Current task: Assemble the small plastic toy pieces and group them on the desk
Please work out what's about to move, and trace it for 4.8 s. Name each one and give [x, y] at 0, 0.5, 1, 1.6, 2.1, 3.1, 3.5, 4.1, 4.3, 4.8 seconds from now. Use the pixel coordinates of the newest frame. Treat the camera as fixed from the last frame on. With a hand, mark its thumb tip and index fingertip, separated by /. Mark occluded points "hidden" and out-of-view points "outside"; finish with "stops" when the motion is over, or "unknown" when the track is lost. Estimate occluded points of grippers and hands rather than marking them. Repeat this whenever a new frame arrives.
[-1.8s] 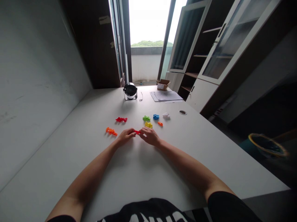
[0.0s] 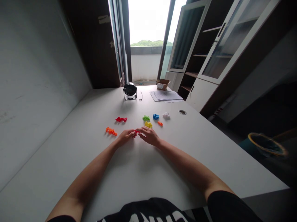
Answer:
red plastic toy piece: [136, 131] [136, 133] [136, 133] [138, 133] [137, 134] [139, 131] [164, 119] [168, 120] [169, 121] [173, 122]
right hand: [140, 134]/[136, 131] [139, 135]/[136, 131] [139, 135]/[137, 133] [138, 135]/[140, 134] [139, 134]/[139, 133] [141, 134]/[139, 131] [163, 120]/[164, 118] [171, 120]/[171, 118] [163, 121]/[162, 120] [159, 123]/[158, 124]

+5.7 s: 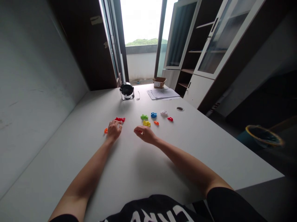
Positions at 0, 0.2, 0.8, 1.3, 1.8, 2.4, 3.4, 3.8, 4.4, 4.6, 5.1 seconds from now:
red plastic toy piece: [123, 120] [122, 120] [132, 128] [133, 128] [132, 133] [134, 132] [135, 130] [135, 132] stops
left hand: [121, 125]/[122, 124] [121, 124]/[123, 120] [133, 129]/[133, 128] [131, 126]/[133, 124] [131, 131]/[134, 128] [135, 134]/[137, 131] [135, 135]/[135, 129] [136, 134]/[136, 132] [132, 131]/[133, 137] [132, 130]/[134, 132] [133, 134]/[134, 132]
right hand: [137, 132]/[135, 133] [132, 141]/[130, 144] [135, 136]/[135, 138] [138, 134]/[137, 130] [137, 133]/[136, 132] stops

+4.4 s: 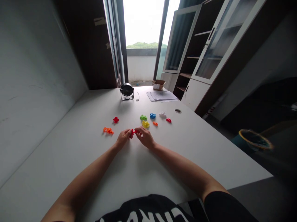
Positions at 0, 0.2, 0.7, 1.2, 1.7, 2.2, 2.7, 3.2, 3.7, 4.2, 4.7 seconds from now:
red plastic toy piece: [133, 133] [133, 132] [133, 131] [133, 131] [163, 120] stops
right hand: [136, 133]/[134, 132] [137, 133]/[135, 131] [137, 132]/[136, 132] [137, 132]/[136, 131] [164, 121]/[165, 120] [166, 123]/[167, 123] [166, 122]/[169, 122] [165, 122]/[168, 121] [166, 122]/[168, 118] [167, 121]/[168, 120] [165, 122]/[168, 122]

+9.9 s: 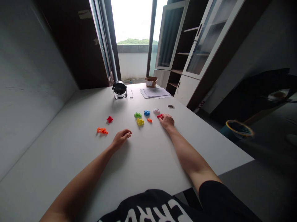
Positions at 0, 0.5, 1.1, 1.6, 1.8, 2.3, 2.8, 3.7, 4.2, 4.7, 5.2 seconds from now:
red plastic toy piece: [110, 118] [110, 118] [110, 118] [110, 119] [112, 120] [113, 120] [117, 120] [134, 126] stops
left hand: [130, 134]/[132, 134] [130, 134]/[132, 134] [116, 123]/[118, 123] [111, 122]/[113, 119] [113, 121]/[114, 120] [113, 120]/[114, 120] [119, 120]/[120, 118] [132, 126]/[133, 124] stops
right hand: [160, 118]/[162, 119] [160, 117]/[162, 118] [161, 114]/[161, 117] [130, 135]/[132, 138] [131, 136]/[132, 138] [131, 136]/[132, 138] [132, 134]/[132, 136] [135, 128]/[134, 126] [135, 128]/[135, 128] [135, 126]/[136, 129] [137, 125]/[136, 129]

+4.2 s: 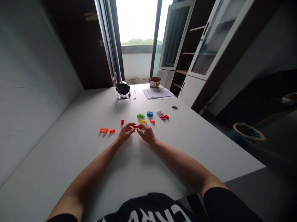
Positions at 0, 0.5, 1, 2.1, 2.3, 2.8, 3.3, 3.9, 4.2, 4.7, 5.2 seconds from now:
red plastic toy piece: [136, 126] [137, 128] [136, 128] [135, 129] [135, 129] [136, 128] [137, 127] [137, 126] [137, 126] [156, 114] [163, 117]
right hand: [137, 129]/[138, 129] [138, 127]/[139, 130] [139, 126]/[138, 130] [136, 130]/[137, 129] [137, 129]/[139, 130] [138, 128]/[140, 130] [139, 127]/[138, 127] [139, 127]/[137, 122] [138, 127]/[138, 127] [155, 115]/[155, 115] [163, 119]/[164, 118]

